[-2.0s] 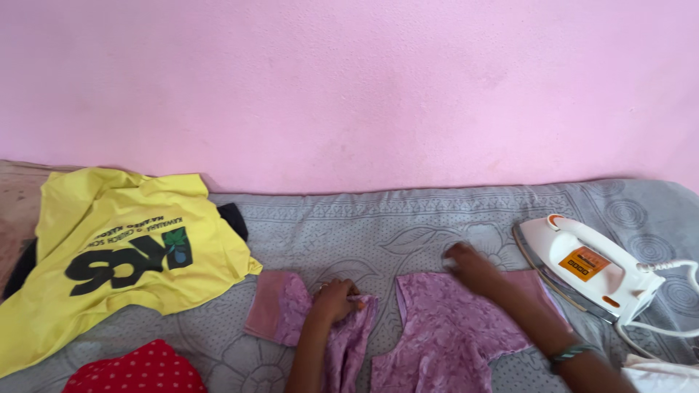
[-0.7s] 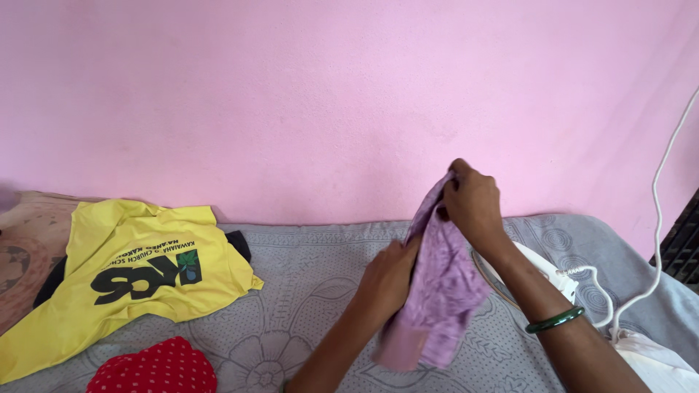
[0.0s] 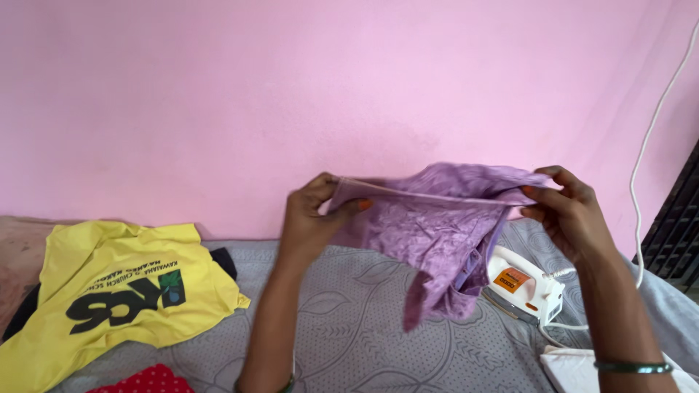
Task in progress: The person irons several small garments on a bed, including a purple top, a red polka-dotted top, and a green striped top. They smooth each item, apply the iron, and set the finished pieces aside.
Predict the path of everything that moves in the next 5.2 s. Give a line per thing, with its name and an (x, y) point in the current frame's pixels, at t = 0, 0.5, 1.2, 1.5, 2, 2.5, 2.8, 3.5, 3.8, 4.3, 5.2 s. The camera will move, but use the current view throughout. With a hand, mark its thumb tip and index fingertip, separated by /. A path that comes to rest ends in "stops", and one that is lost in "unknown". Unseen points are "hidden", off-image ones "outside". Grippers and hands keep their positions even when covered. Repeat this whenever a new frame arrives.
purple patterned blouse: (442, 224) (419, 247) (414, 239) (388, 224) (416, 277) (411, 309) (402, 314) (392, 319) stops
white electric iron: (521, 286) (521, 286) (521, 286) (521, 286) (521, 286) (521, 286) (521, 286) (500, 279) (495, 277) (436, 362) (414, 369)
left hand: (358, 203)/(354, 194) (371, 177)/(364, 171) (396, 152)/(388, 149) (354, 139)/(341, 132) (295, 208)/(293, 205) (313, 288)/(297, 285) (316, 315)/(301, 297) outside/(412, 383) outside/(427, 389) (385, 349)/(370, 320) (367, 340)/(365, 320)
right hand: (525, 195)/(519, 185) (486, 214)/(481, 215) (400, 320)/(405, 300) (395, 329)/(396, 311) (483, 281)/(486, 267) (412, 382)/(408, 365) (414, 384)/(408, 351) (510, 271)/(523, 270) (511, 269)/(523, 268) (467, 363)/(483, 354) (443, 367)/(434, 354)

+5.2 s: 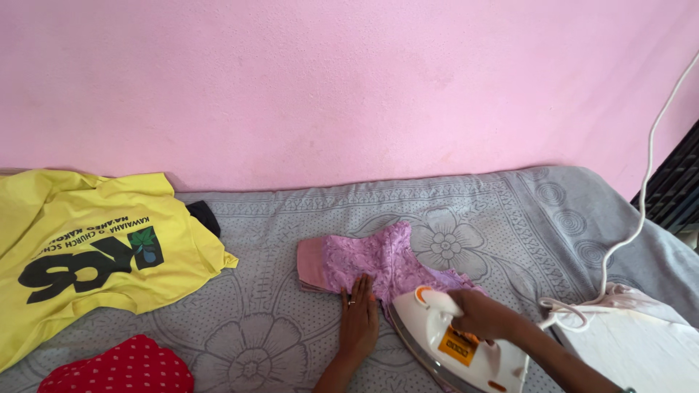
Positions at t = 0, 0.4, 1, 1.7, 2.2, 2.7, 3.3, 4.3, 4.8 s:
purple patterned blouse: (393, 271) (393, 271) (393, 271) (441, 304) (423, 296) (421, 299) (78, 270) stops
red polka-dotted blouse: (120, 369) (120, 369) (120, 369) (120, 369) (120, 369) (120, 369) outside (447, 284) (448, 270)
white electric iron: (459, 342) (471, 380) outside outside (687, 321) stops
left hand: (373, 297)/(368, 276) (378, 300)/(371, 276) (385, 301)/(382, 290) (413, 304)/(387, 280) (401, 315)/(373, 290) (390, 249)/(346, 218) (172, 348)/(159, 329) (424, 342)/(408, 316) (447, 319)/(438, 267)
right hand: (456, 322)/(445, 309) (481, 375)/(465, 354) outside (671, 343)/(675, 318) (430, 261)/(429, 239) (452, 259)/(465, 227) (439, 273)/(449, 238) (502, 266)/(511, 234) (462, 310)/(465, 262)

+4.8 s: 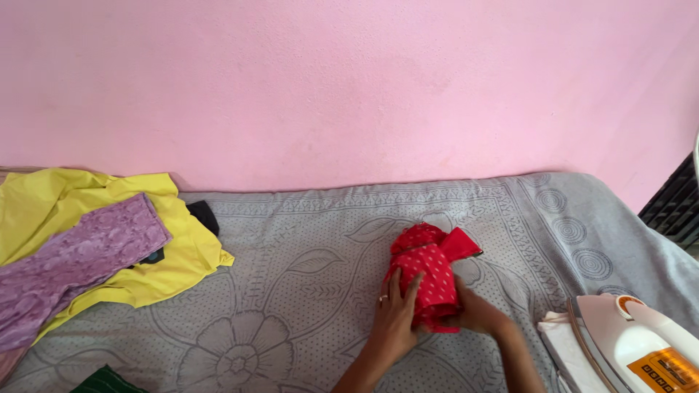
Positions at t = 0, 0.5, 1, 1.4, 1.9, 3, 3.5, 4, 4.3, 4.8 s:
red polka-dotted blouse: (428, 275) (379, 284) (378, 279) (347, 264) (351, 272) (361, 304) (364, 303) (367, 313) (355, 306) (346, 312)
left hand: (422, 324)/(414, 272) (337, 285)/(318, 259) (365, 313)/(374, 290) (286, 271)/(252, 261) (298, 275)/(261, 264) (257, 333)/(260, 334) (387, 338)/(376, 311) (380, 366)/(380, 351) (359, 336)/(350, 338) (381, 265)/(376, 251)
right hand: (442, 317)/(449, 268) (469, 299)/(474, 281) (405, 296)/(405, 270) (378, 311)/(374, 279) (396, 334)/(379, 319) (456, 371)/(445, 367) (461, 264)/(463, 247) (454, 306)/(443, 278) (576, 276)/(577, 263) (448, 286)/(440, 283)

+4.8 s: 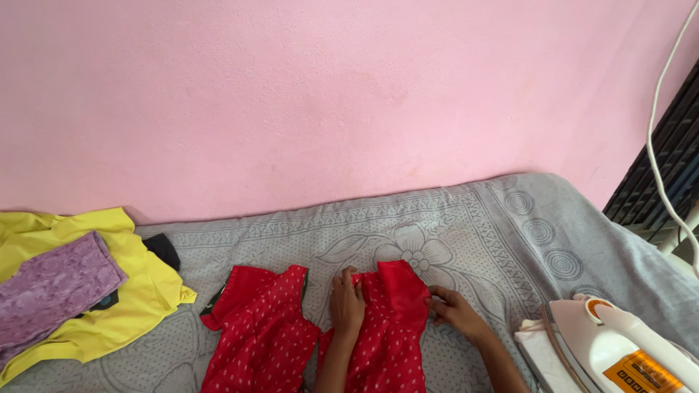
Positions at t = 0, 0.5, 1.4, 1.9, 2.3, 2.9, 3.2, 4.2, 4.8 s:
white electric iron: (620, 353) (620, 353) (620, 353) (620, 353) (620, 353) (620, 353) (616, 361) (436, 331) (408, 290)
left hand: (357, 285)/(351, 270) (375, 279)/(367, 268) (427, 276)/(425, 270) (429, 267)/(426, 266) (433, 279)/(433, 277) (445, 311)/(436, 283) (443, 316)/(429, 287) (375, 302)/(357, 276) (363, 303)/(362, 280)
right hand: (427, 301)/(419, 298) (438, 312)/(444, 307) (445, 316)/(446, 311) (446, 325)/(447, 318) (447, 330)/(450, 318) (482, 324)/(490, 309) (639, 347)/(660, 342) (438, 309)/(455, 303) (411, 265)/(418, 258)

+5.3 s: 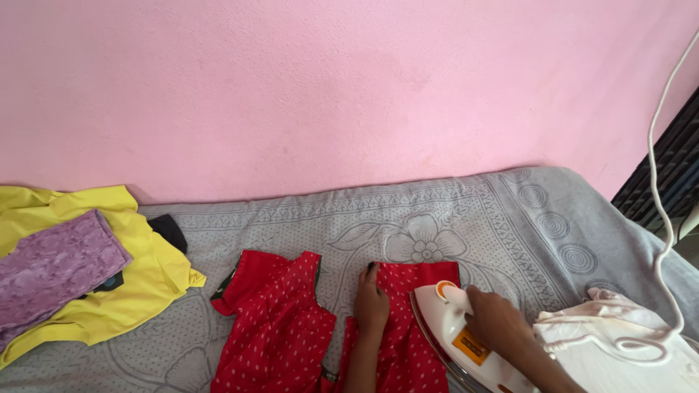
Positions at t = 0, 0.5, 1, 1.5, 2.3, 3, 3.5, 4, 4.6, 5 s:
red polka-dotted blouse: (336, 327) (336, 327) (336, 327) (336, 327) (353, 321) (347, 330) (340, 323) stops
white electric iron: (467, 338) (425, 280) (466, 339) (548, 312) (662, 348) (562, 325) (472, 330) (452, 302) (467, 339) (459, 325)
left hand: (376, 286)/(373, 263) (369, 292)/(365, 261) (369, 274)/(359, 256) (445, 317)/(424, 291) (481, 235)/(465, 214) (448, 358)/(452, 345) (408, 347)/(413, 335) (422, 359)/(383, 301) (406, 347)/(380, 304) (407, 359)/(376, 298)
right hand: (466, 314)/(474, 300) (420, 251)/(427, 245) (470, 313)/(472, 300) (554, 287)/(567, 279) (676, 337)/outside (565, 295)/(584, 284) (465, 300)/(483, 295) (447, 274)/(460, 267) (465, 316)/(476, 304) (457, 295)/(468, 287)

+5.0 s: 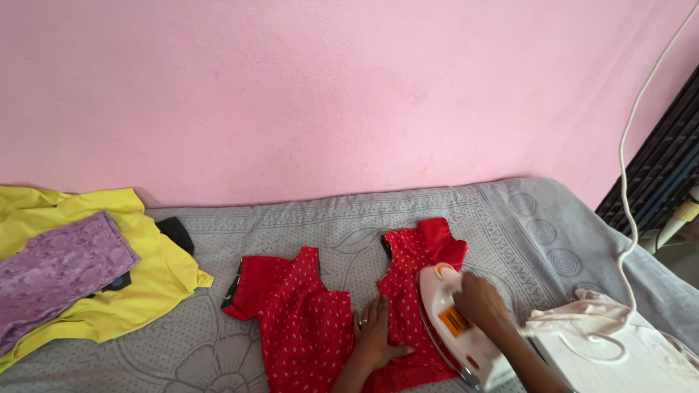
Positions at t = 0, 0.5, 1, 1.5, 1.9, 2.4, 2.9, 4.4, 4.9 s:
red polka-dotted blouse: (347, 325) (347, 325) (347, 325) (347, 325) (347, 325) (347, 325) (347, 325) (407, 328) (388, 319)
white electric iron: (461, 322) (459, 328) (431, 324) (423, 341) (447, 345) (415, 273) (446, 311) (633, 299) (527, 299)
left hand: (413, 355)/(381, 299) (408, 357)/(375, 294) (361, 296)/(355, 283) (343, 301)/(342, 283) (384, 314)/(370, 288) (397, 332)/(382, 308) (394, 330)/(378, 306) (549, 352)/(525, 311) (415, 347)/(398, 326)
right hand: (458, 293)/(468, 286) (456, 307)/(446, 293) (427, 295)/(433, 284) (417, 317)/(414, 302) (455, 331)/(466, 318) (416, 245)/(420, 240) (446, 279)/(451, 275) (629, 293)/(649, 290) (537, 279)/(551, 261)

